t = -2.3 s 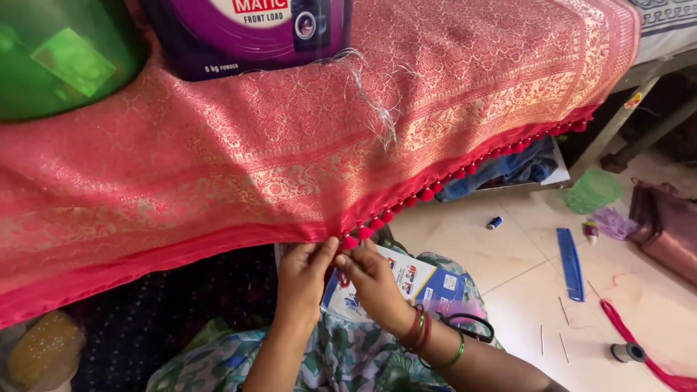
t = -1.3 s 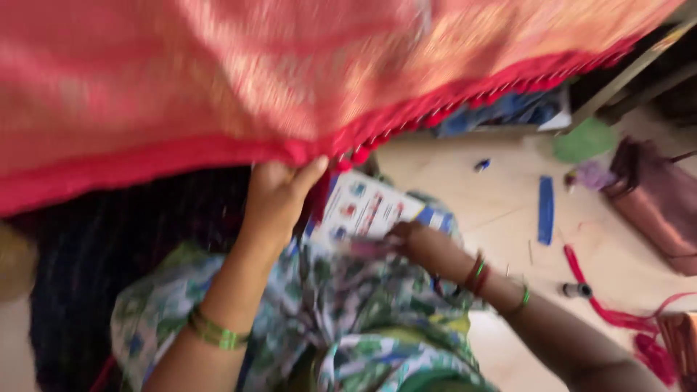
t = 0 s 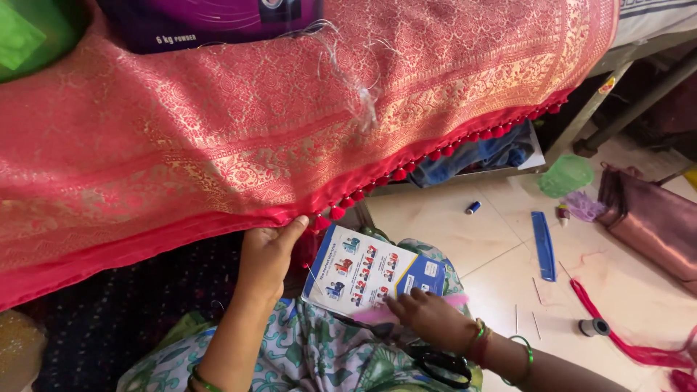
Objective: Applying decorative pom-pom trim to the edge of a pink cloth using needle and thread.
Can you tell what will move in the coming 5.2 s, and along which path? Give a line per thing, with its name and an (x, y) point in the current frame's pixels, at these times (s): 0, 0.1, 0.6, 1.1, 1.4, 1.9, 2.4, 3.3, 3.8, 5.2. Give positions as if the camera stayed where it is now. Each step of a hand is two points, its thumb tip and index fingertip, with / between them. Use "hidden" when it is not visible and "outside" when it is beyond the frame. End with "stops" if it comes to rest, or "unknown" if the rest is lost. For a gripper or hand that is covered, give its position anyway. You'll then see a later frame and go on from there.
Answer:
pink comb: (387, 313) (389, 309) (372, 227) (373, 252) (369, 243) (365, 241) (362, 230) (352, 307) stops
red thread bundle: (306, 248) (306, 248) (308, 250) (310, 253) (312, 249) (306, 247) (318, 279) (324, 255) hidden hidden
left hand: (305, 220)/(304, 201) (302, 219)/(300, 199) (310, 232)/(316, 226) (306, 230)/(315, 228) (309, 229)/(316, 225) (307, 231)/(313, 229) (308, 229)/(314, 228) (317, 246)/(325, 246) (315, 237)/(323, 234) (310, 240)/(318, 240)
right hand: (414, 321)/(389, 296) (413, 314)/(392, 292) (382, 243)/(355, 233) (371, 243)/(345, 242) (378, 239)/(341, 237) (369, 251)/(343, 263) (365, 243)/(338, 250) (323, 228)/(320, 217) (321, 245)/(319, 232) (317, 241)/(316, 216)

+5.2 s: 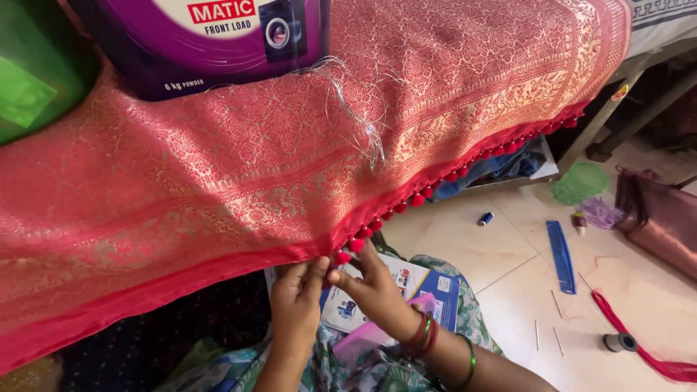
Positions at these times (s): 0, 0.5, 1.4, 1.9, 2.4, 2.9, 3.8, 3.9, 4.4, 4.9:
red thread bundle: hidden (351, 282) (338, 286) (344, 292) (350, 299) hidden hidden hidden (344, 270) (330, 261)
silver thread strand: hidden hidden hidden hidden hidden hidden (387, 139) (361, 159) (331, 204) (339, 231)
left hand: (325, 263)/(332, 262) (331, 261)/(326, 252) (330, 263)/(338, 264) (320, 260)/(318, 253) (332, 256)/(339, 266) (329, 254)/(328, 247) (330, 255)/(330, 251) (332, 255)/(332, 251) (335, 258)/(341, 261) (313, 254)/(314, 257)
right hand: (331, 266)/(330, 240) (344, 260)/(339, 264) (333, 267)/(334, 264) (338, 257)/(324, 264) (361, 263)/(358, 268) (390, 106)/(386, 99) (378, 172)/(372, 167) (388, 184)/(379, 180) (368, 301)/(362, 299) (541, 226)/(528, 227)

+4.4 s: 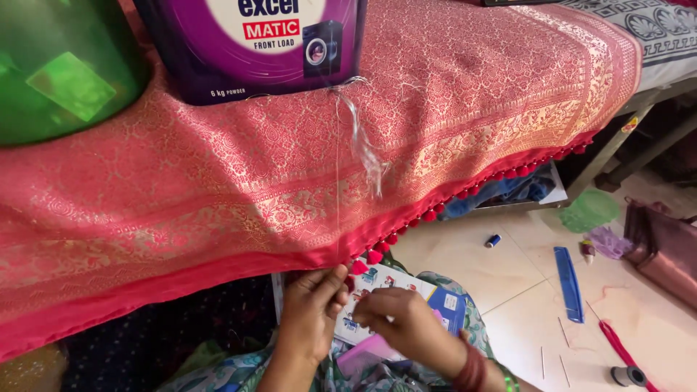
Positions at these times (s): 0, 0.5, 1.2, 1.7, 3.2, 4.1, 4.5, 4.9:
red thread bundle: (348, 283) (335, 274) (337, 274) hidden hidden (318, 314) (322, 309) (326, 303)
silver thread strand: (339, 218) (346, 244) (357, 282) (363, 283) (311, 258) (334, 289) (299, 267) (335, 272)
left hand: (340, 271)/(346, 274) (318, 266)/(320, 269) (329, 261)/(339, 260) (335, 269)/(340, 280) (313, 271)/(313, 264) (323, 285)/(326, 284) (319, 282)/(314, 273) (332, 277)/(333, 274)
right hand: (372, 313)/(367, 311) (538, 242)/(526, 243) (375, 326)/(363, 289) (389, 304)/(380, 286) (309, 258)/(301, 245) (365, 297)/(348, 294) (310, 267)/(297, 260) (343, 272)/(338, 260)

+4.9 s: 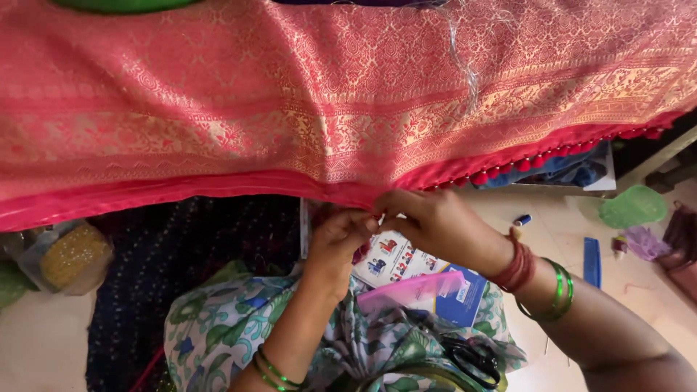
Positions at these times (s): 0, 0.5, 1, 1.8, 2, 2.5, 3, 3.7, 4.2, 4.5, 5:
red thread bundle: (360, 250) hidden hidden (365, 241) (372, 233) hidden hidden hidden hidden hidden (376, 241)
left hand: (371, 227)/(371, 225) (369, 228)/(365, 225) (367, 221)/(363, 220) (361, 210)/(359, 221) (373, 227)/(365, 219) (379, 229)/(373, 228) (382, 229)/(379, 219) (369, 227)/(367, 226) (377, 243)/(380, 238) (390, 242)/(386, 231) (360, 226)/(372, 205)
right hand: (390, 220)/(387, 207) (385, 221)/(363, 215) (386, 215)/(385, 205) (382, 216)/(382, 221) (385, 214)/(383, 214) (383, 213)/(385, 209) (399, 232)/(398, 224) (390, 229)/(379, 215) (402, 212)/(396, 211) (394, 224)/(394, 220) (395, 228)/(394, 221)

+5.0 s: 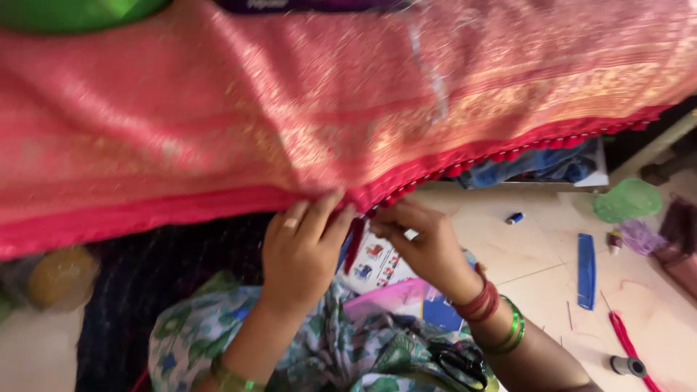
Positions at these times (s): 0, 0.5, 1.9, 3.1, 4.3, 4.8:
black-handled scissors: (449, 358) (449, 358) (449, 358) (449, 358) (455, 357) (462, 356)
red thread bundle: (354, 244) (354, 244) (354, 244) (354, 244) (354, 221) (364, 214)
silver thread strand: (365, 216) (367, 222) hidden (376, 215) (350, 186) (358, 193)
left hand: (341, 227)/(353, 205) (353, 219)/(348, 221) (362, 231)/(356, 225) (355, 212)/(349, 215) (350, 189)/(345, 190) (356, 207)/(353, 206)
right hand: (380, 228)/(379, 220) (403, 238)/(378, 227) (381, 238)/(372, 220) (403, 217)/(400, 209) (487, 374)/(469, 349) (496, 376)/(479, 346)

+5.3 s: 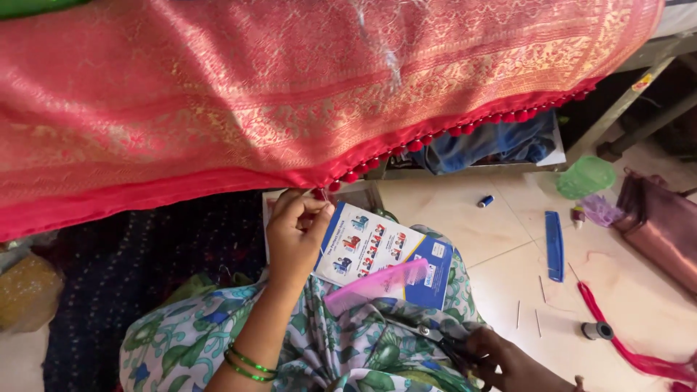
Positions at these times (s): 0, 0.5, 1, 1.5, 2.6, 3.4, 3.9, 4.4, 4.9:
black-handled scissors: (444, 342) (469, 315) (407, 251) (429, 219) (409, 245) hidden hidden (417, 323) (417, 323)
red thread bundle: (316, 212) (314, 233) (308, 236) (316, 222) (314, 244) (324, 242) (396, 240) (354, 312) (341, 213)
silver thread strand: (325, 197) (318, 199) (312, 206) hidden hidden hidden hidden hidden hidden
left hand: (328, 206)/(321, 204) (319, 206)/(314, 209) (304, 213)/(299, 218) (319, 196)/(321, 196) (317, 219)/(320, 218) (332, 208)/(340, 210) (403, 248)/(415, 251) (369, 275)/(381, 277) (297, 223)/(294, 211)
right hand: (471, 372)/(464, 358) (481, 345)/(474, 340) (443, 283)/(450, 280) (454, 259)/(469, 230) (446, 272)/(450, 255) (464, 351)/(437, 340) (388, 296)/(392, 247) (354, 316)/(341, 304) (384, 218)/(386, 199)

